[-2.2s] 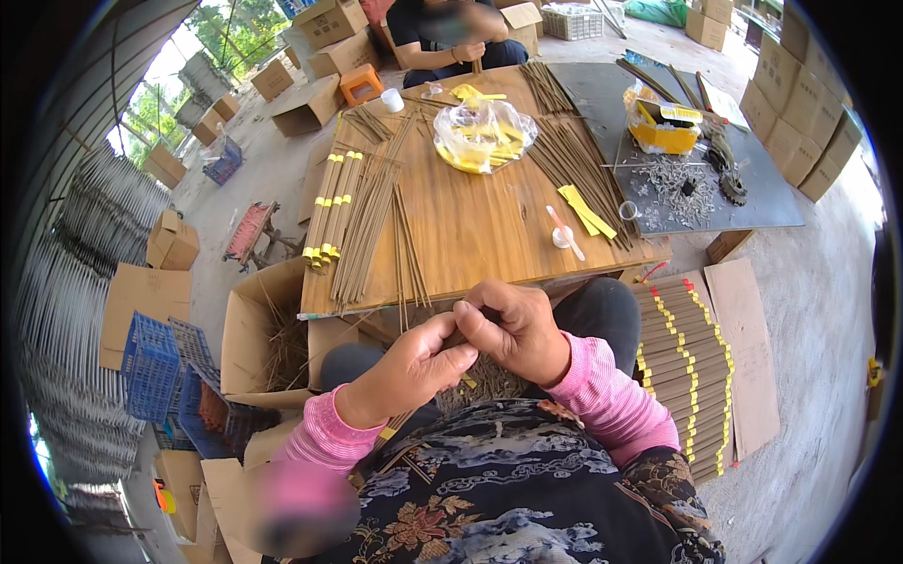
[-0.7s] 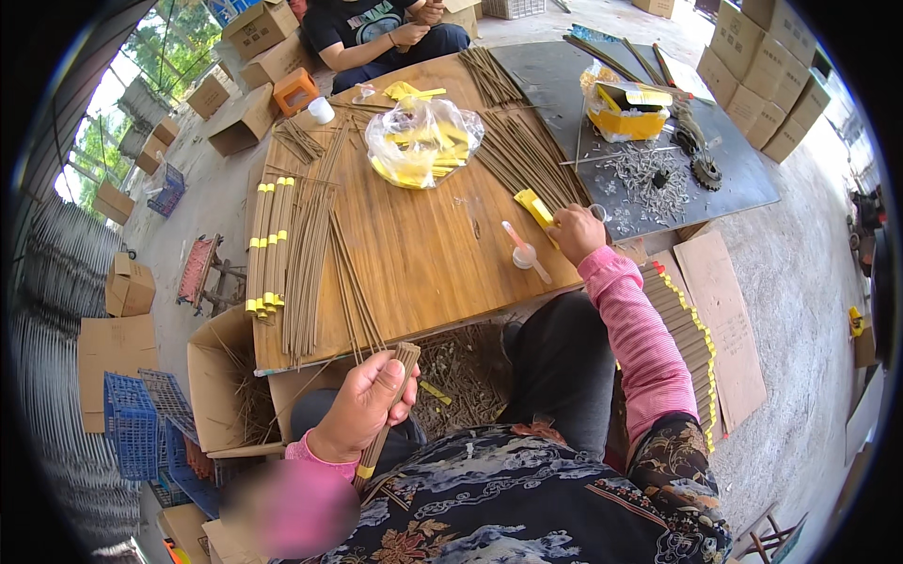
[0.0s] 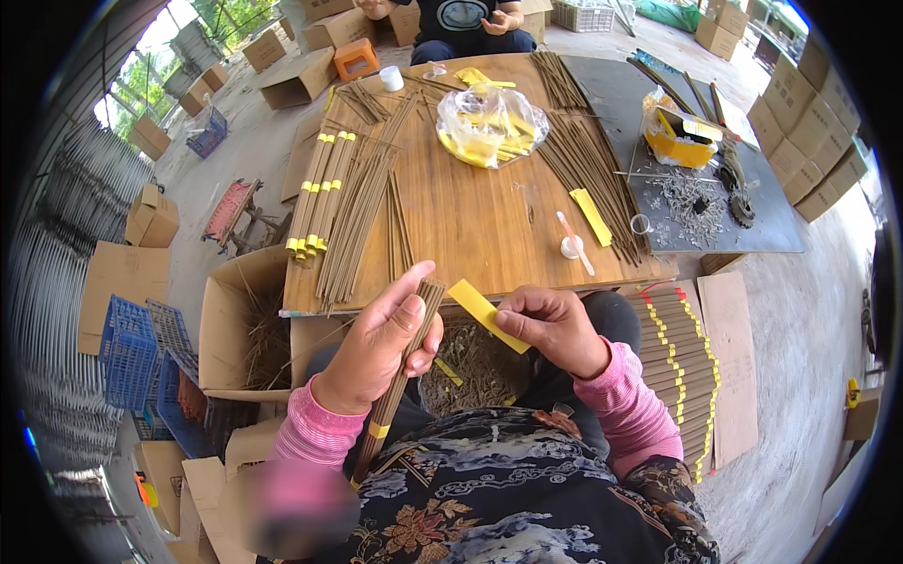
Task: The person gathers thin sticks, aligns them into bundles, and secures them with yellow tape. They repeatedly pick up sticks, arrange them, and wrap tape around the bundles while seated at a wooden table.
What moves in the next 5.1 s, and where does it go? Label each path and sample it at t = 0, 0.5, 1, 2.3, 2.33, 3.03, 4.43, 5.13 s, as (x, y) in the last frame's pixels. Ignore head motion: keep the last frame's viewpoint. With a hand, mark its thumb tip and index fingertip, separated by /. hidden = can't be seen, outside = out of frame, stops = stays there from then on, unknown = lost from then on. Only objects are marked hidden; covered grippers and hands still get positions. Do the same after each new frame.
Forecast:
bundle of thin brown sticks: (394, 384) (380, 418) (374, 424) (390, 427) (390, 427) (404, 425) (434, 447) (435, 441)
yellow paper strip: (488, 314) (439, 399) (426, 396) (398, 381) (398, 382) (414, 382) (429, 396) (457, 436)
left hand: (413, 296)/(439, 277) (410, 348)/(440, 354) (395, 348)/(425, 347) (420, 370)/(446, 360) (421, 370)/(447, 361) (418, 357)/(450, 368) (468, 397)/(463, 337) (455, 387)/(480, 348)
right hand: (502, 318)/(499, 321) (461, 343)/(436, 370) (456, 366)/(451, 370) (432, 364)/(446, 369) (433, 364)/(446, 369) (444, 361)/(463, 357) (482, 411)/(472, 395) (495, 416)/(461, 412)

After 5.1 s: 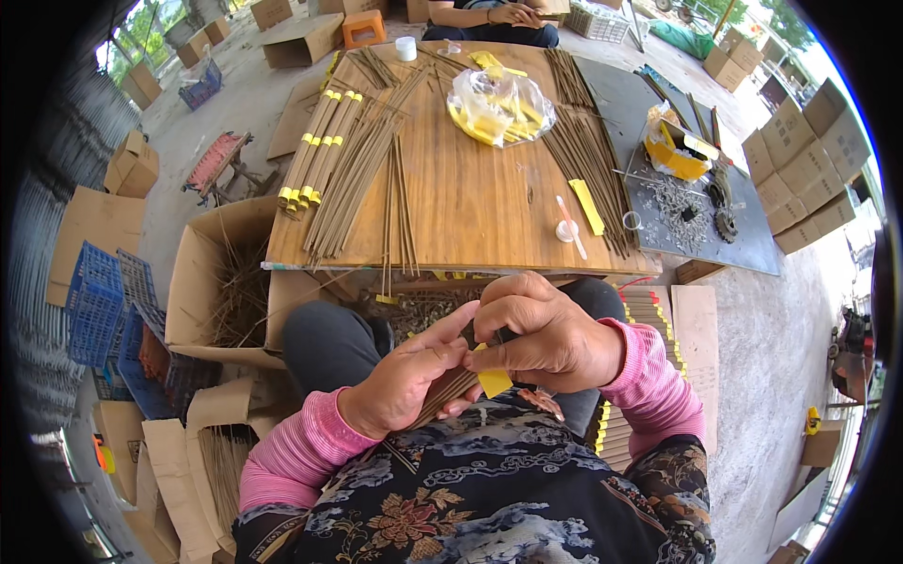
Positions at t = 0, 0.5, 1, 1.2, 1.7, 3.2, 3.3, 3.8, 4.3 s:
bundle of thin brown sticks: (435, 399) (414, 392) (440, 341) (447, 346) (454, 365) (457, 286) (458, 285) (447, 292) (424, 313)
yellow paper strip: (492, 376) (476, 358) (452, 327) (458, 336) (463, 362) (446, 240) (449, 238) (432, 233) (401, 248)
pink glue spatula: (571, 227) (571, 227) (571, 227) (571, 227) (571, 227) (571, 225) (571, 227) (500, 250) (453, 278)
left hand: (463, 341)/(486, 307) (454, 332)/(467, 291) (448, 333)/(445, 288) (448, 348)/(458, 301) (443, 356)/(483, 328) (425, 235)/(451, 230) (427, 232)/(455, 227) (405, 230)/(441, 217) (373, 244)/(417, 224)
right hand: (504, 373)/(476, 364) (494, 392)/(480, 377) (465, 343)/(479, 326) (476, 348)/(487, 342) (473, 381)/(506, 328) (567, 243)/(580, 255) (567, 242)/(577, 253) (522, 295)/(506, 287) (472, 309)/(470, 276)

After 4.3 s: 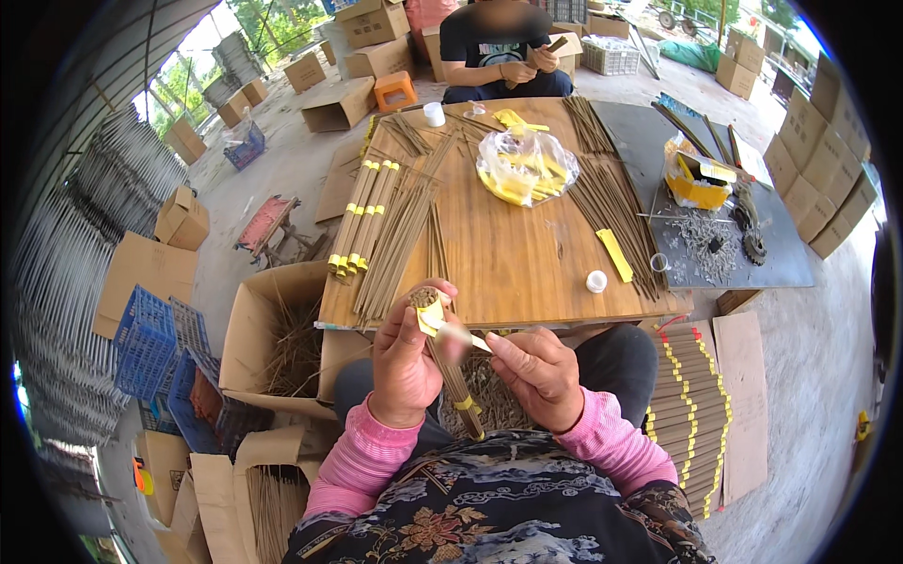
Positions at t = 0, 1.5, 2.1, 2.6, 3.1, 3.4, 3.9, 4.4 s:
bundle of thin brown sticks: (451, 369) (468, 355) (475, 351) (481, 394) (473, 406) (471, 399) (468, 398) (455, 404)
yellow paper strip: (430, 316) (453, 309) (481, 317) (493, 365) (481, 378) (476, 372) (475, 377) (464, 374)
pink glue spatula: (473, 340) (594, 280) (601, 282) stops
left hand: (407, 313)/(443, 295) (431, 310)/(463, 302) (474, 316)/(486, 302) (475, 365)/(503, 346) (452, 374)/(500, 366) (456, 362)/(499, 352) (449, 368)/(499, 361) (435, 364)/(497, 350)
right hand: (499, 364)/(491, 337) (594, 294)/(591, 309) (611, 296)/(628, 291) (478, 398)/(466, 335) (485, 403)/(462, 346) (488, 394)/(464, 335) (496, 389)/(459, 337) (489, 380)/(455, 330)

